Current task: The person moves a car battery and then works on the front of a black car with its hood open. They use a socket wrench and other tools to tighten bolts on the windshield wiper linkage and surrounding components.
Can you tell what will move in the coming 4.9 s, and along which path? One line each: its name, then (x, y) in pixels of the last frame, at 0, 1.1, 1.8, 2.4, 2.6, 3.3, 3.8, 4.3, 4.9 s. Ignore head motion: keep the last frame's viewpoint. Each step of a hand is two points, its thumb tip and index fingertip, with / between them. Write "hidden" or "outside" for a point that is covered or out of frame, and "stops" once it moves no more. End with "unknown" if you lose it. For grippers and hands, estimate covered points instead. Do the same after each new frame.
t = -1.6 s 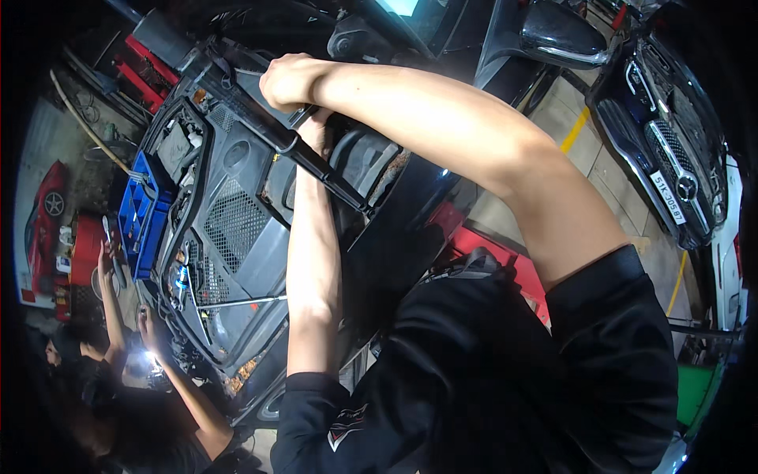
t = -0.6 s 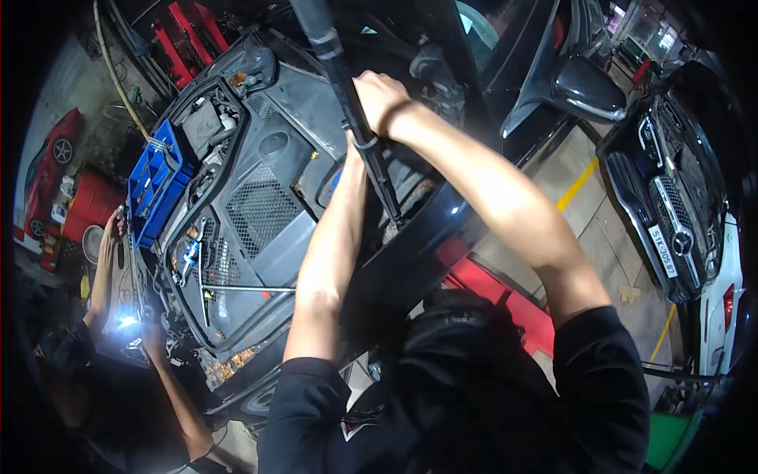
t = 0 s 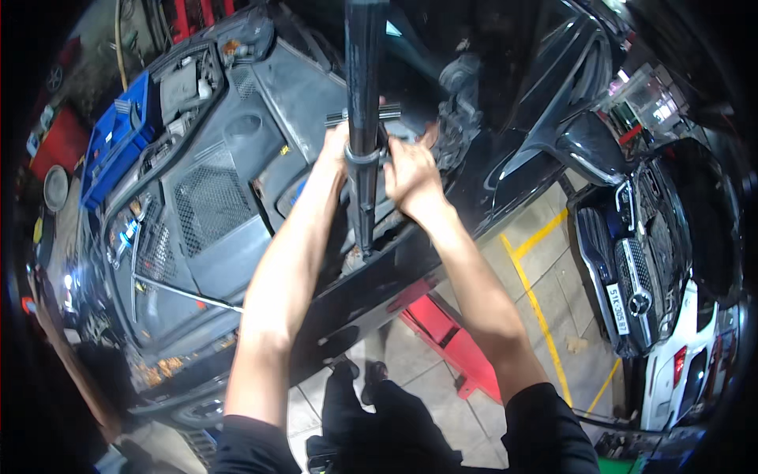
metal wiper arm puller: (362, 116) (382, 107) (381, 107) (371, 106) (375, 103) (386, 113) (390, 111) (389, 110) (375, 111)
left hand: (370, 112)/(382, 104) (399, 128)/(377, 124) (410, 136)/(386, 122) (405, 124)/(378, 128) (393, 123)/(367, 127) (401, 135)/(382, 130) (407, 136)/(388, 129) (407, 133)/(387, 129) (400, 133)/(379, 131)
right hand: (392, 166)/(396, 139) (408, 87)/(396, 91) (408, 91)/(388, 95) (389, 94)/(393, 90) (387, 102)/(389, 96) (406, 109)/(411, 106) (410, 109)/(407, 101) (405, 110)/(412, 104) (401, 117)/(405, 102)

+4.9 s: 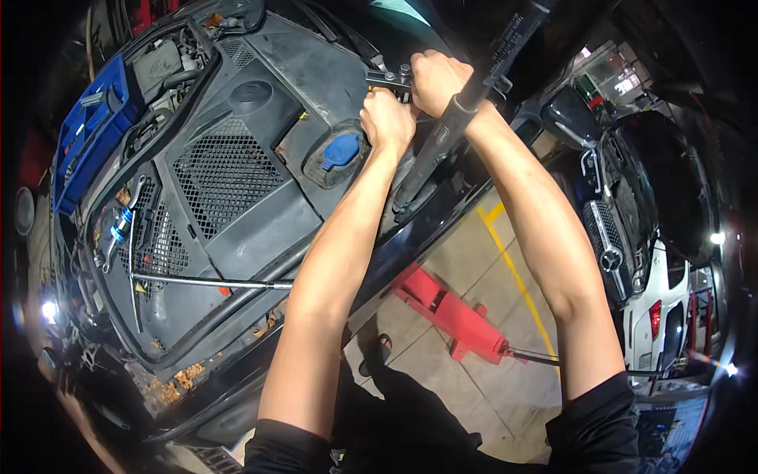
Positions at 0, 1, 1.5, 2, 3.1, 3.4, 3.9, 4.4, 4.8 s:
left hand: (411, 102)/(389, 100) (423, 99)/(400, 97) stops
right hand: (421, 87)/(423, 73) (398, 73)/(400, 62) (409, 72)/(409, 66) (402, 72)/(403, 66) (398, 72)/(401, 63) (401, 73)/(398, 64) (403, 75)/(397, 65) (402, 72)/(395, 63) (409, 72)/(400, 66)

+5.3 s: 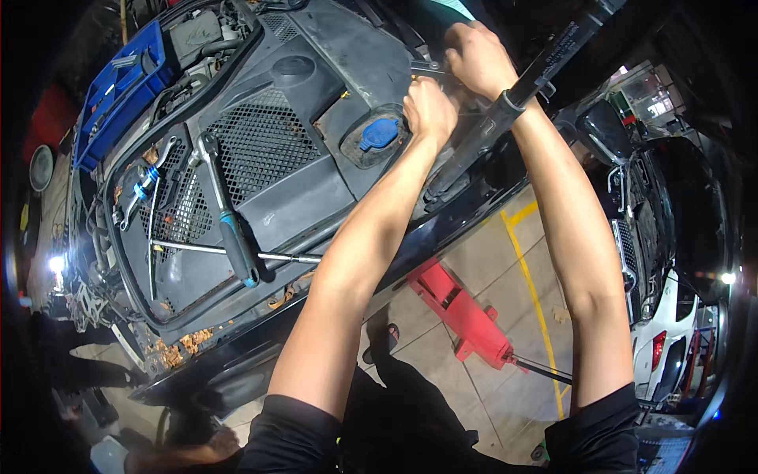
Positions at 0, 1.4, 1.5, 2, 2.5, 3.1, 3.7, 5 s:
metal wiper arm puller: (432, 71) (435, 70) (430, 68) (430, 70) (427, 77) hidden hidden (455, 77)
left hand: (461, 91)/(433, 92) (454, 93)/(430, 90) (444, 92)/(426, 89) (448, 90)/(424, 90) (427, 79)/(414, 87) (433, 65)/(398, 52) (443, 65)/(449, 69) (444, 89)/(443, 79)
right hand: (450, 51)/(450, 37) (467, 70)/(465, 60) (463, 70)/(464, 62) (457, 71)/(465, 69) (450, 135)/(449, 130) (442, 86)/(445, 74) (433, 94)/(425, 80) (479, 139)/(472, 127)

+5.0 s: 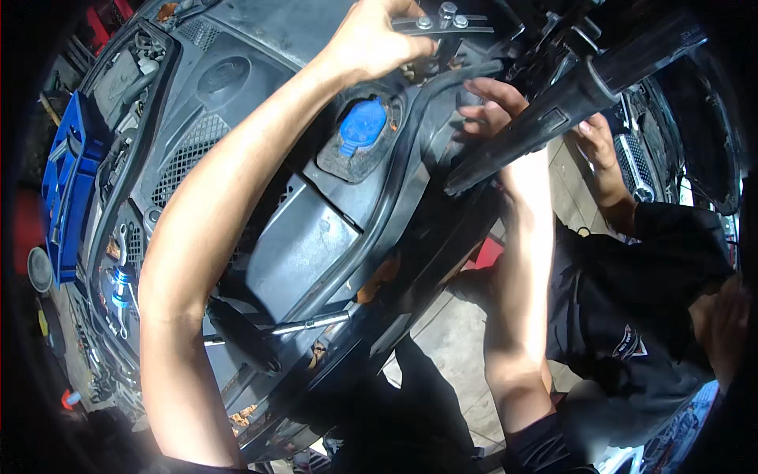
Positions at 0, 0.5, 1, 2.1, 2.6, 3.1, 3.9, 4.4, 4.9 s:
left hand: (432, 44)/(427, 31) (443, 29)/(434, 17) (452, 22)/(449, 15) (438, 26)/(438, 7) (443, 29)/(445, 20) (440, 23)/(434, 13) (466, 33)/(457, 15) (446, 24)/(438, 5) (444, 27)/(440, 8)

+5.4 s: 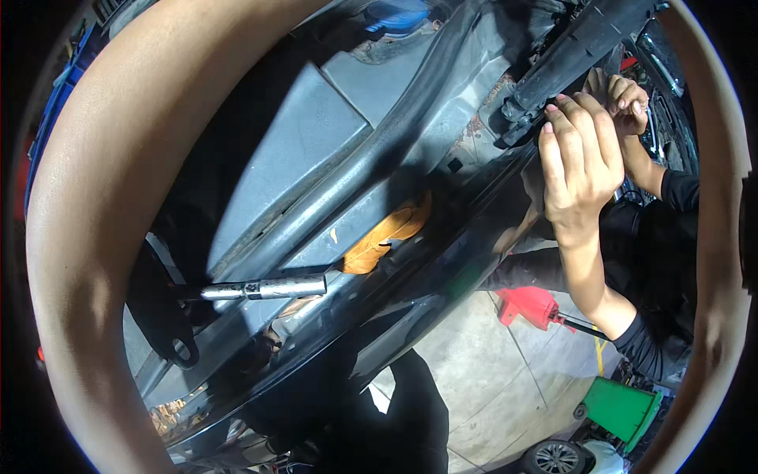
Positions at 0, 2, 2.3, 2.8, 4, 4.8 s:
ratchet wrench with teal and black handle: (152, 296) (152, 296) (152, 296) (152, 296) (148, 469) (583, 451)
left hand: outside outside (58, 245)/(56, 241) (82, 238)/(72, 227) unknown

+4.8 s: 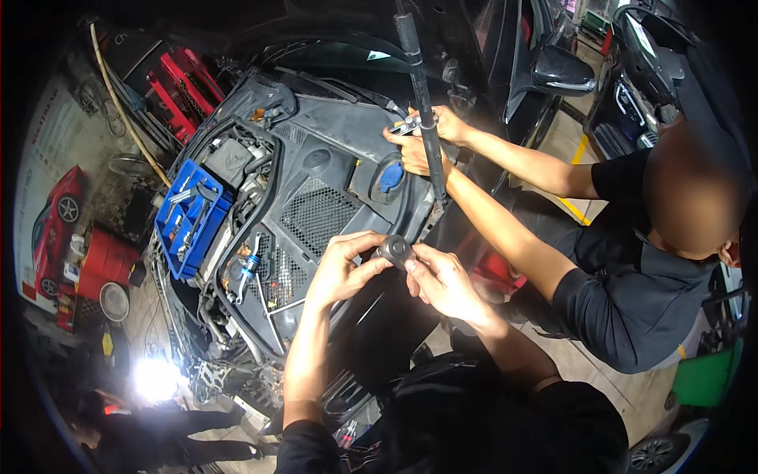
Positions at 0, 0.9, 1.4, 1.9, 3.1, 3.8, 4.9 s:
ratchet wrench with teal and black handle: (409, 261) (387, 160) (397, 167) (369, 151) (388, 162) (358, 128) (390, 161)
left hand: (389, 261)/(390, 243) (387, 165)/(385, 177) (408, 165)/(403, 177) (384, 149)/(372, 161) (405, 167)/(393, 171) (363, 135)/(359, 130) (398, 168)/(390, 165)
right hand: (408, 263)/(408, 267) (470, 161)/(468, 154) (465, 166)/(463, 161) (419, 119)/(411, 101) (399, 109)/(405, 117) (404, 105)/(410, 111) (407, 106)/(411, 116)

